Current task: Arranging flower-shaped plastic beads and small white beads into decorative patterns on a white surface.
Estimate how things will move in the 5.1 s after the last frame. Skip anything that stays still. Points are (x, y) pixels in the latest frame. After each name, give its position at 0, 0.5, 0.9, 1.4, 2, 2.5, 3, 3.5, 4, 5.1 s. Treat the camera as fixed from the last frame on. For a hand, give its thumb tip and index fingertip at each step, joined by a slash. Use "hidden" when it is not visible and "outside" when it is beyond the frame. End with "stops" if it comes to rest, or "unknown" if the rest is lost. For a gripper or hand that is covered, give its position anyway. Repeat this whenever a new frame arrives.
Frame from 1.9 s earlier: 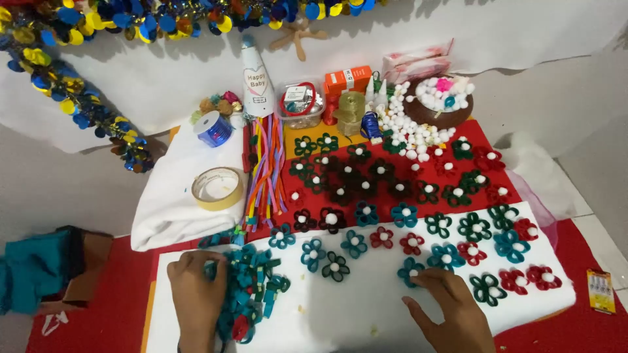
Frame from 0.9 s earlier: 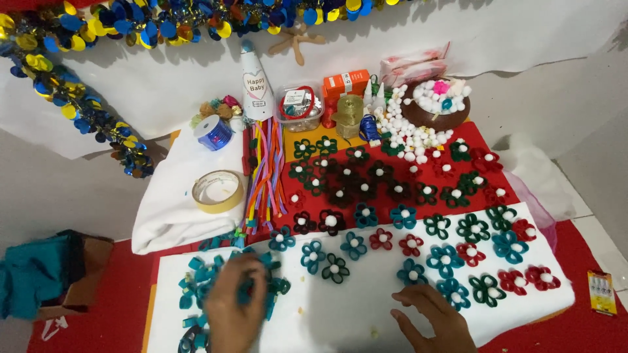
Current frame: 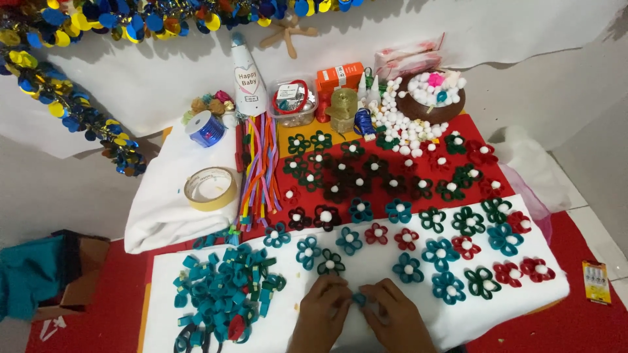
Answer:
teal loop petal: hidden hidden hidden hidden hidden (191, 281) (290, 295) (333, 316) (341, 308) (352, 298)
left hand: (348, 301)/(351, 295) (321, 293)/(319, 278) (215, 279)/(193, 267) (199, 270)/(200, 255) (206, 272)/(204, 261) (207, 272)/(201, 268) (295, 307)/(281, 288) (345, 325)/(338, 303) (341, 312)/(339, 296) (348, 309)/(352, 286)
right hand: (364, 308)/(360, 291) (370, 305)/(370, 293) (375, 312)/(381, 284) (383, 313)/(384, 293) (383, 312)/(384, 296) (384, 312)/(383, 298) (340, 314)/(335, 298) (346, 310)/(339, 308) (355, 300)/(344, 297) (367, 312)/(358, 291)

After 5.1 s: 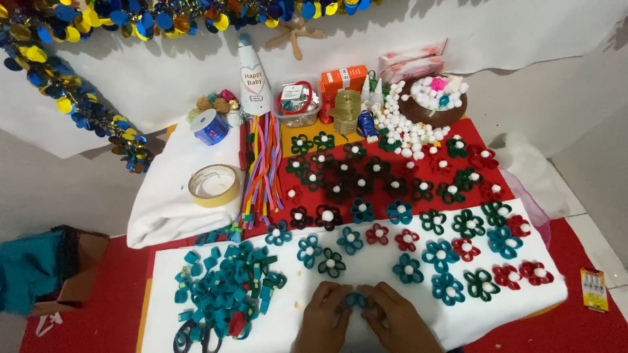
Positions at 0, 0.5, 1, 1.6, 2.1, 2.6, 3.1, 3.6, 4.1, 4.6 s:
teal loop petal: hidden hidden (209, 271) (340, 302) (347, 284) (349, 292) (350, 294) (347, 290) stops
teal loop petal: hidden hidden hidden hidden hidden hidden hidden hidden (192, 258) (250, 275)
left hand: (347, 310)/(351, 287) (208, 275)/(198, 259) (220, 267)/(214, 254) (339, 292)/(333, 291) (352, 315)/(334, 285) (345, 308)/(350, 283) (346, 310)/(351, 286) (259, 291)/(256, 273) (186, 266)/(183, 255) (245, 288)/(239, 271)
right hand: (366, 313)/(357, 292) (379, 319)/(376, 291) (376, 317)/(370, 296) (343, 299)/(341, 309) (359, 283)/(353, 284) (368, 291)/(351, 291) (363, 300)/(359, 297) (375, 302)/(370, 290) (383, 309)/(377, 301) (359, 318)/(353, 313)

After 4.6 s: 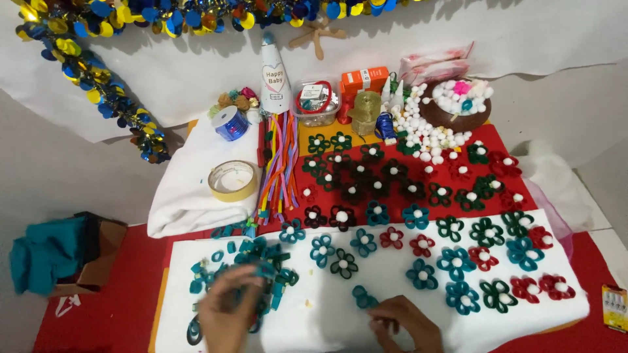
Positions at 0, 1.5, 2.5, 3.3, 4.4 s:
teal loop petal: (265, 271) (364, 284) stops
teal loop petal: hidden hidden (210, 243) (354, 314) (378, 289)
left hand: (260, 283)/(254, 266) (367, 310)/(359, 285) (216, 235)/(212, 233) (348, 321)/(354, 313) (373, 323)/(364, 297)
right hand: (370, 321)/(365, 315) (372, 297)/(368, 292) (396, 302)/(394, 302) (360, 317)/(357, 313) (386, 295)/(378, 288)

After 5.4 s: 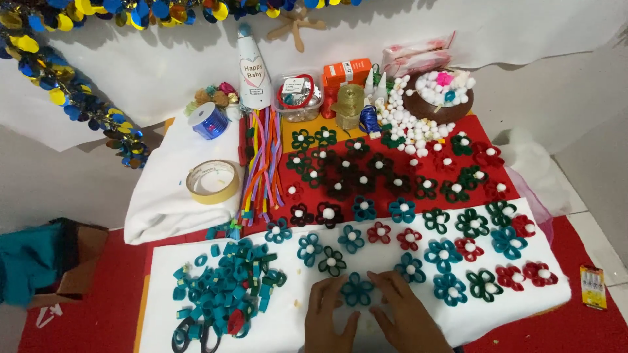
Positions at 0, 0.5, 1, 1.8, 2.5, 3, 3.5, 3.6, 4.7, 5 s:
teal loop petal: (364, 298) (364, 297) (380, 271) stops
teal loop petal: (351, 299) (353, 298) (351, 299) (351, 299) (351, 299) (351, 299) (351, 299) (351, 299) (370, 268) (368, 269)
teal loop petal: (347, 288) (349, 288) (347, 288) (347, 288) (347, 288) (347, 288) (347, 288) (347, 288) (365, 258) (363, 258)
teal loop petal: (354, 278) (356, 278) (354, 278) (354, 278) (354, 278) (354, 278) (354, 278) (354, 278) (372, 251) (369, 250)
teal loop petal: (367, 286) (367, 285) (383, 260) stops
small white pom-pom bead: hidden hidden hidden hidden hidden hidden (358, 290) (358, 290) (374, 262) (373, 261)
left hand: (358, 315)/(347, 277) (351, 307)/(349, 278) (321, 300)/(317, 295) (328, 299)/(325, 303) (330, 301)/(328, 299) (331, 300)/(330, 298) stops
right hand: (372, 308)/(367, 275) (375, 304)/(363, 275) (435, 191)/(421, 175) (407, 114)/(410, 109) (369, 290)/(359, 287) (363, 295)/(351, 289) (363, 301)/(360, 270) (353, 307)/(360, 268) (360, 269)/(371, 242) (355, 274)/(372, 240)

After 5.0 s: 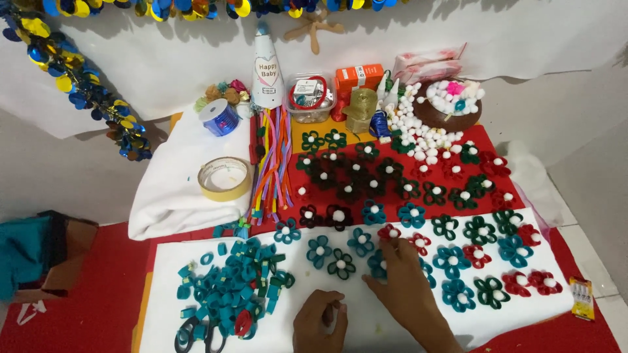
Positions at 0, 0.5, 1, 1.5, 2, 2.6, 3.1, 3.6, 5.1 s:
left hand: (345, 304)/(344, 298) (345, 304)/(345, 298) (344, 305)/(344, 299) (345, 305)/(344, 298) (345, 305)/(345, 297) (345, 305)/(345, 297) (345, 304)/(345, 298) (258, 288)/(235, 273) (340, 309)/(347, 299)
right hand: (364, 276)/(381, 244) (392, 286)/(399, 255) (423, 292)/(431, 259) (413, 294)/(415, 264) (423, 288)/(422, 271) (420, 285)/(418, 267) (425, 278)/(423, 268) (439, 301)/(440, 283) (382, 338)/(375, 319)

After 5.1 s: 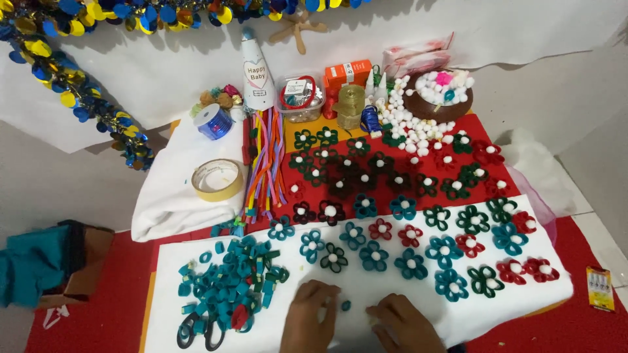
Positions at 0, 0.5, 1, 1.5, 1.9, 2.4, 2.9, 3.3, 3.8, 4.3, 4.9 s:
small teal loop petal: hidden hidden (205, 257) (346, 297) (352, 302) (353, 307) (352, 306) (353, 306) (355, 308) (355, 308) hidden
small teal loop petal: (205, 257) (205, 257) (205, 257) (205, 257) (205, 257) (205, 257) (205, 257) (205, 257) (205, 254) (281, 276) (343, 304)
left hand: (332, 301)/(339, 291) (243, 278)/(234, 264) (219, 246)/(209, 244) (349, 300)/(347, 289) (347, 306)/(351, 295) (342, 309)/(350, 293) (342, 309)/(351, 294) (333, 311)/(337, 287) (208, 258)/(200, 253) (285, 284)/(276, 274) (345, 315)/(341, 291)
right hand: (376, 328)/(369, 310) (363, 350)/(360, 338) (368, 333)/(372, 327) (356, 316)/(349, 305) (357, 311)/(356, 312) (359, 317)/(358, 316) (360, 309)/(354, 300) (355, 308)/(353, 295) (379, 308)/(374, 297) (365, 315)/(360, 302) (352, 309)/(351, 309)

